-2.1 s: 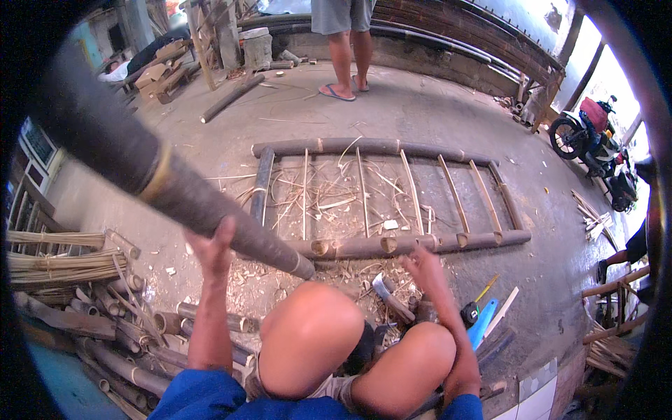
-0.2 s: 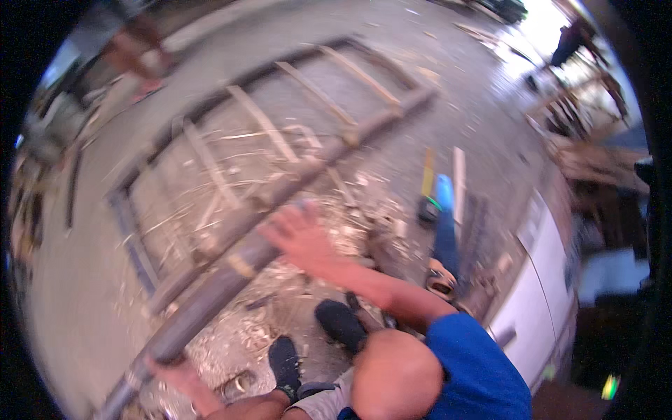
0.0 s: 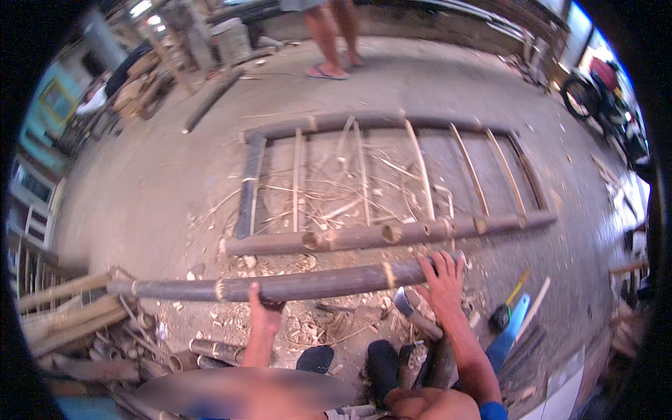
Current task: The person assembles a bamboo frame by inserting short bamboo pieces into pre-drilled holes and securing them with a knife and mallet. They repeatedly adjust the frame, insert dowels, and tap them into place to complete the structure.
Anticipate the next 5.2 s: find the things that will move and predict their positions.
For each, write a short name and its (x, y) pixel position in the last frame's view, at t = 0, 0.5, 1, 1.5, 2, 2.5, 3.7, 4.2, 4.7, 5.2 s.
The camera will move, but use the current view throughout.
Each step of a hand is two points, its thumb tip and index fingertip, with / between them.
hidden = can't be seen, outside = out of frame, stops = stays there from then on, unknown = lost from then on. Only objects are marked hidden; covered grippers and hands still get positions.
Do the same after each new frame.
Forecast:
long dark bamboo pole: (275, 288) (322, 267) (322, 267) (322, 267) (322, 267) (322, 267) (322, 267) (322, 267) (322, 267) (296, 267)
short notched bamboo block: hidden hidden (500, 400) (500, 400) (500, 400) (500, 400) (500, 400) (498, 400) (514, 392) (431, 364)
black sandal: outside outside outside outside (341, 372) (335, 336) hidden hidden hidden hidden
left hand: (253, 283)/(264, 280) (274, 299)/(278, 304) (301, 334)/(297, 331) (319, 360)/(312, 352) (322, 359)/(314, 353) (315, 364)/(306, 357) (307, 362)/(300, 349) (265, 398)/(257, 387) (261, 364)/(255, 346) (293, 287)/(291, 258)
right hand: (420, 289)/(423, 258) (411, 342)/(423, 323) (392, 416)/(391, 414) outside outside outside outside (455, 406)/(464, 401) (424, 409)/(443, 403) (423, 405)/(451, 382)

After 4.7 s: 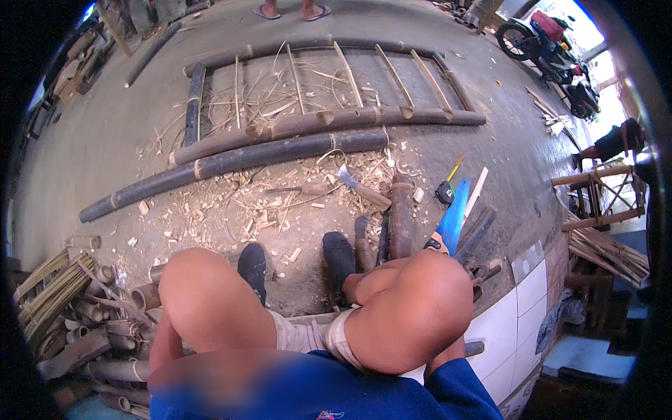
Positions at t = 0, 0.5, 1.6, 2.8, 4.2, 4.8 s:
long dark bamboo pole: (236, 161) (242, 167) (252, 165) (259, 210) (249, 212) (254, 209)
short notched bamboo block: (483, 275) (389, 239) (302, 192) stops
curved knife with wooden handle: (363, 189) (363, 189) (363, 189) (403, 245) hidden hidden
straight chisel with wooden handle: (302, 189) (302, 189) (302, 189) (302, 189) (266, 175) (264, 149)
left hand: (221, 278)/(212, 262) (241, 184)/(237, 156) (224, 176)/(219, 148) (232, 221)/(228, 188) (264, 189)/(262, 176) (245, 206)/(242, 179)
right hand: (396, 305)/(414, 298) (393, 282)/(415, 253) (311, 230)/(320, 200) (397, 264)/(409, 258) (305, 248)/(321, 220) (303, 245)/(321, 214)

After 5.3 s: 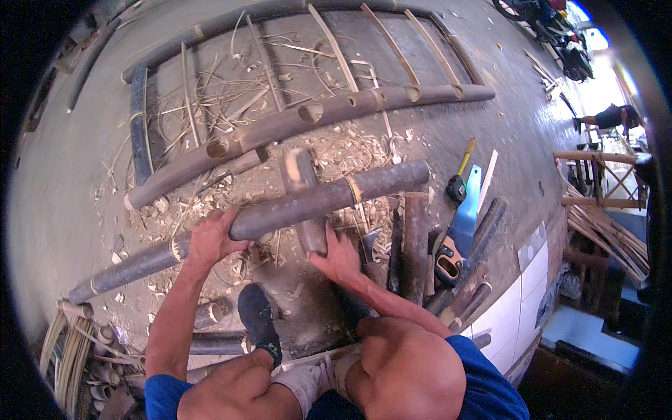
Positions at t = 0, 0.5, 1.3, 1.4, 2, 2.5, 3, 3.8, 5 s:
long dark bamboo pole: (252, 222) (262, 222) (264, 232) (265, 232) (271, 227) (248, 240) stops
short notched bamboo block: (304, 199) (316, 220) stops
curved knife with wooden handle: hidden hidden (423, 265) (423, 265) (423, 265) (423, 265) (422, 259) (148, 248) hidden
thick brown bamboo mallet: (415, 247) (420, 235) (440, 262) (446, 265) (448, 293) (393, 267) (401, 264) hidden (531, 283)
left hand: (247, 245)/(235, 210) (246, 249)/(237, 217) (248, 258)/(240, 221) (248, 258)/(239, 220) (234, 256)/(225, 220) (215, 290)/(199, 259) (196, 263)/(184, 235) (178, 248)/(147, 224) (115, 317)/(114, 316)
right hand: (310, 258)/(330, 223) (392, 253)/(416, 232) (422, 286)/(455, 270) (426, 288)/(459, 275) (436, 293)/(467, 288) (385, 296)/(408, 276) (422, 263)/(417, 270) (398, 242)/(385, 239) (471, 302)/(459, 285)

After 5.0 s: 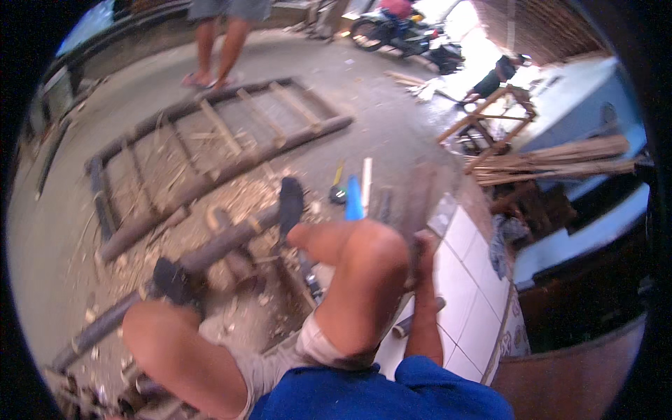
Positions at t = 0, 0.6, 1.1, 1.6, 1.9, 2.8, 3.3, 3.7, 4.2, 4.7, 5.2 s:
curved knife with wooden handle: hidden hidden (53, 220) (278, 233) (271, 216) (266, 214) (266, 215) (265, 217) (265, 219) (196, 185) (178, 252)
thick brown bamboo mallet: (418, 215) (436, 195) (252, 298) (350, 196) (333, 198) (299, 213) (304, 209) (295, 219) (308, 217) (316, 199) (273, 223)
left hand: (93, 368)/(92, 371) (86, 409)/(83, 410) (63, 243)/(58, 235) (283, 246)/(270, 231) (276, 229)/(265, 219) (272, 226)/(260, 214) (269, 226)/(258, 217) (269, 228)/(258, 218) (268, 233)/(257, 223) (205, 185)/(198, 192) (178, 241)/(180, 245)
right hand: (373, 256)/(364, 255) (378, 211)/(353, 214) (262, 311)/(257, 309) (343, 246)/(341, 240) (328, 248)/(335, 237) (301, 239)/(314, 220) (319, 216)/(321, 222) (307, 228)/(312, 218) (311, 232)/(319, 222) (315, 234)/(307, 235) (279, 267)/(285, 247)

